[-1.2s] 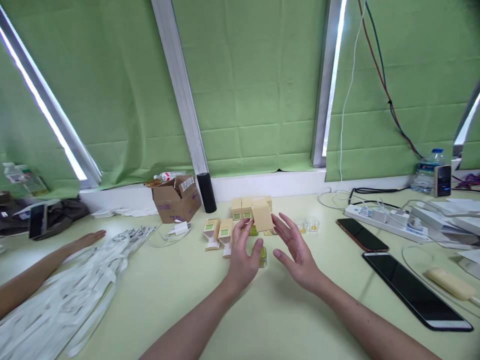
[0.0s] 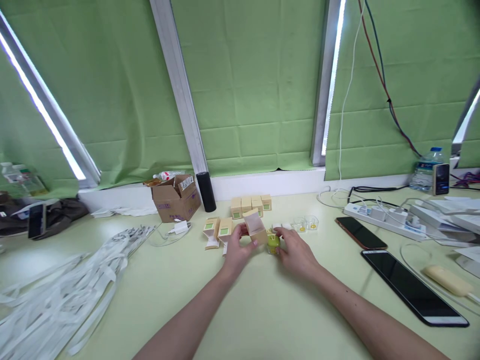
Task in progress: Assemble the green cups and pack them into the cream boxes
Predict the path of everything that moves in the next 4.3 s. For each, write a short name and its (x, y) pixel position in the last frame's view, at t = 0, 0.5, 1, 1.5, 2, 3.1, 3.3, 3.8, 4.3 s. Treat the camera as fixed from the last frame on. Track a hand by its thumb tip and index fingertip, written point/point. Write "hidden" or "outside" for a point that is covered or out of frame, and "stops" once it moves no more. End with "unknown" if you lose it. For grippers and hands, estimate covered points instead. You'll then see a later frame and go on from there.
cream box with green label: (256, 229) (263, 247) (262, 247) (264, 251) (267, 255) (269, 259) stops
green cup with clear base: (274, 243) (277, 241) (277, 239) (278, 236) (279, 224) (271, 241) (271, 243) (269, 246) (267, 250)
left hand: (258, 241)/(251, 227) (260, 256)/(256, 232) (259, 238)/(262, 235) (259, 240)/(261, 230) (261, 243)/(262, 228) (254, 251)/(262, 227) stops
right hand: (282, 249)/(274, 232) (286, 247)/(278, 228) (284, 246)/(277, 228) (282, 240)/(278, 228) (283, 228)/(288, 215) (276, 248)/(273, 234) (275, 252)/(271, 237) (275, 256)/(269, 244) (273, 246)/(269, 251)

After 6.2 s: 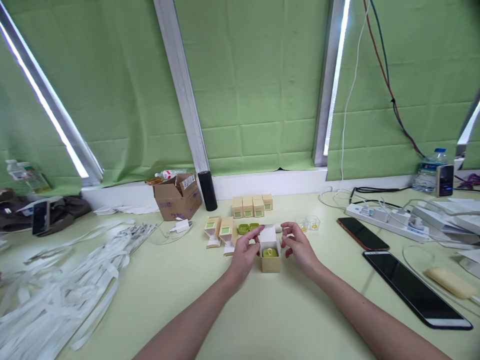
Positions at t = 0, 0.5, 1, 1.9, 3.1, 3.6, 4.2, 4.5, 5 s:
left hand: (262, 244)/(264, 227) (266, 249)/(265, 229) (265, 249)/(264, 230) (265, 248)/(261, 235) (261, 249)/(263, 247) (262, 258)/(265, 259) (262, 260)/(263, 262) (263, 258)/(261, 265) (254, 247)/(261, 244)
right hand: (282, 237)/(282, 228) (280, 241)/(280, 229) (275, 244)/(277, 230) (273, 246)/(273, 233) (278, 251)/(276, 251) (279, 256)/(278, 258) (280, 258)/(281, 261) (280, 259)/(282, 263) (283, 263)/(275, 250)

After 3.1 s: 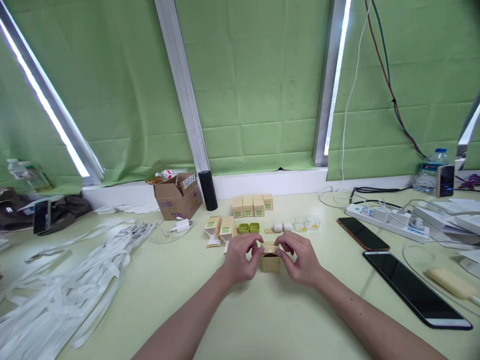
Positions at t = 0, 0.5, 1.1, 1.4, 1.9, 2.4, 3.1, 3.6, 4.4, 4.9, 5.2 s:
cream box with green label: (271, 258) (271, 258) (272, 258) (271, 258) (270, 256) (269, 250) (270, 249) (272, 248) (271, 248) (276, 205) (274, 212)
left hand: (262, 249)/(263, 247) (263, 258)/(265, 258) (263, 259)/(263, 262) (263, 258)/(261, 265) (254, 246)/(262, 244) (249, 247)/(257, 242) (253, 250)/(260, 253) (252, 247)/(257, 250) (251, 245)/(255, 242) stops
right hand: (278, 251)/(277, 251) (280, 256)/(279, 258) (281, 257)/(281, 260) (280, 258)/(282, 263) (283, 262)/(275, 249) (287, 250)/(279, 238) (288, 253)/(285, 249) (294, 249)/(283, 239) (279, 249)/(273, 241) (280, 205)/(277, 199) (281, 214)/(277, 207)

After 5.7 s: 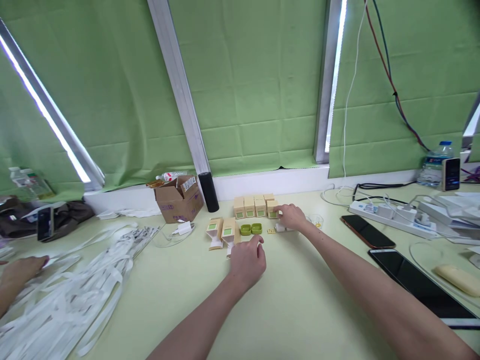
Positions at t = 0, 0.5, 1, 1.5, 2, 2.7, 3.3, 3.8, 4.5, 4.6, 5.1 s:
green square cup: (257, 229) (257, 229) (257, 229) (257, 229) (260, 228) (271, 234) (268, 240) (267, 238) (264, 238) (265, 238) (267, 240)
left hand: (257, 247)/(262, 244) (259, 250)/(264, 249) (261, 252)/(264, 253) (254, 245)/(256, 242) (251, 242)/(257, 241) (253, 245)/(260, 236) (254, 243)/(263, 238) (258, 242)/(261, 233) (259, 241)/(257, 248) (258, 242)/(256, 251) (261, 252)/(274, 236)
right hand: (281, 216)/(275, 213) (280, 217)/(273, 215) (275, 234)/(274, 235) (274, 250)/(272, 253) (279, 244)/(273, 233) (276, 244)/(272, 227) (274, 249)/(270, 231) (273, 245)/(271, 227) (267, 247)/(264, 231) (267, 246)/(266, 232) (267, 248)/(267, 239)

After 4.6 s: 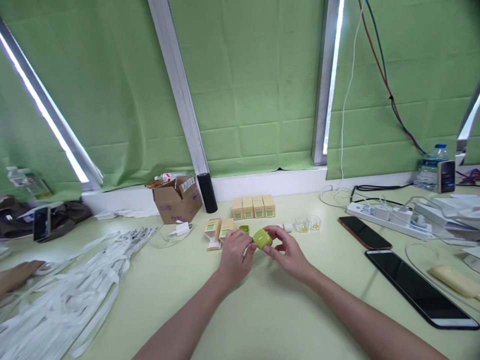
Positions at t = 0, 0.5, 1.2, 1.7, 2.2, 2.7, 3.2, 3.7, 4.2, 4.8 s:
green square cup: (262, 238) (264, 241) (251, 231) (252, 231) (250, 230) (251, 231) (255, 234) (258, 237) (260, 240) (262, 245)
small yellow-green stem piece: (271, 232) (271, 232) (271, 232) (270, 233) (270, 234) (272, 235) (275, 231) (270, 232) (266, 239) (265, 244)
left hand: (255, 242)/(253, 252) (258, 252)/(271, 237) (254, 237)/(246, 225) (255, 238)/(247, 226) (253, 236)/(245, 225) (254, 236)/(246, 226) (257, 242)/(250, 228) (260, 245)/(254, 230) (262, 250)/(259, 234) (266, 253)/(264, 237)
right hand: (264, 246)/(263, 233) (264, 249)/(265, 240) (280, 247)/(271, 241) (280, 248)/(269, 243) (277, 242)/(269, 248) (277, 230)/(273, 231) (280, 223)/(280, 232) (274, 231)/(276, 232) (272, 241)/(265, 240) (272, 242)/(266, 243)

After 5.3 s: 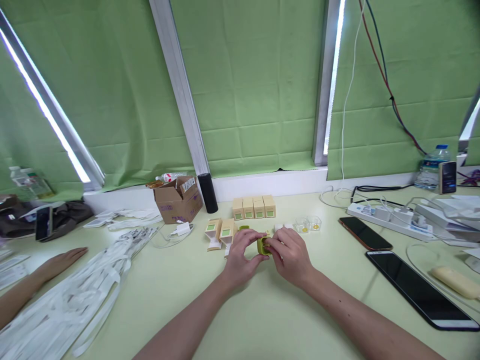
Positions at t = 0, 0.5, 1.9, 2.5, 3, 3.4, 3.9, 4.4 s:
green square cup: (263, 246) (264, 248) (266, 240) (265, 241) (265, 240) (267, 237) (269, 235) (264, 238)
left hand: (267, 254)/(265, 237) (268, 257)/(265, 239) (257, 239)/(258, 239) (261, 240)/(260, 243) (260, 239)/(259, 243) (256, 236)/(255, 242) (259, 244)/(256, 227) (259, 245)/(260, 231)
right hand: (272, 243)/(266, 246) (270, 245)/(266, 249) (274, 244)/(266, 233) (274, 246)/(265, 234) (273, 245)/(265, 233) (273, 241)/(268, 231) (274, 243)/(268, 226) (272, 247)/(264, 238)

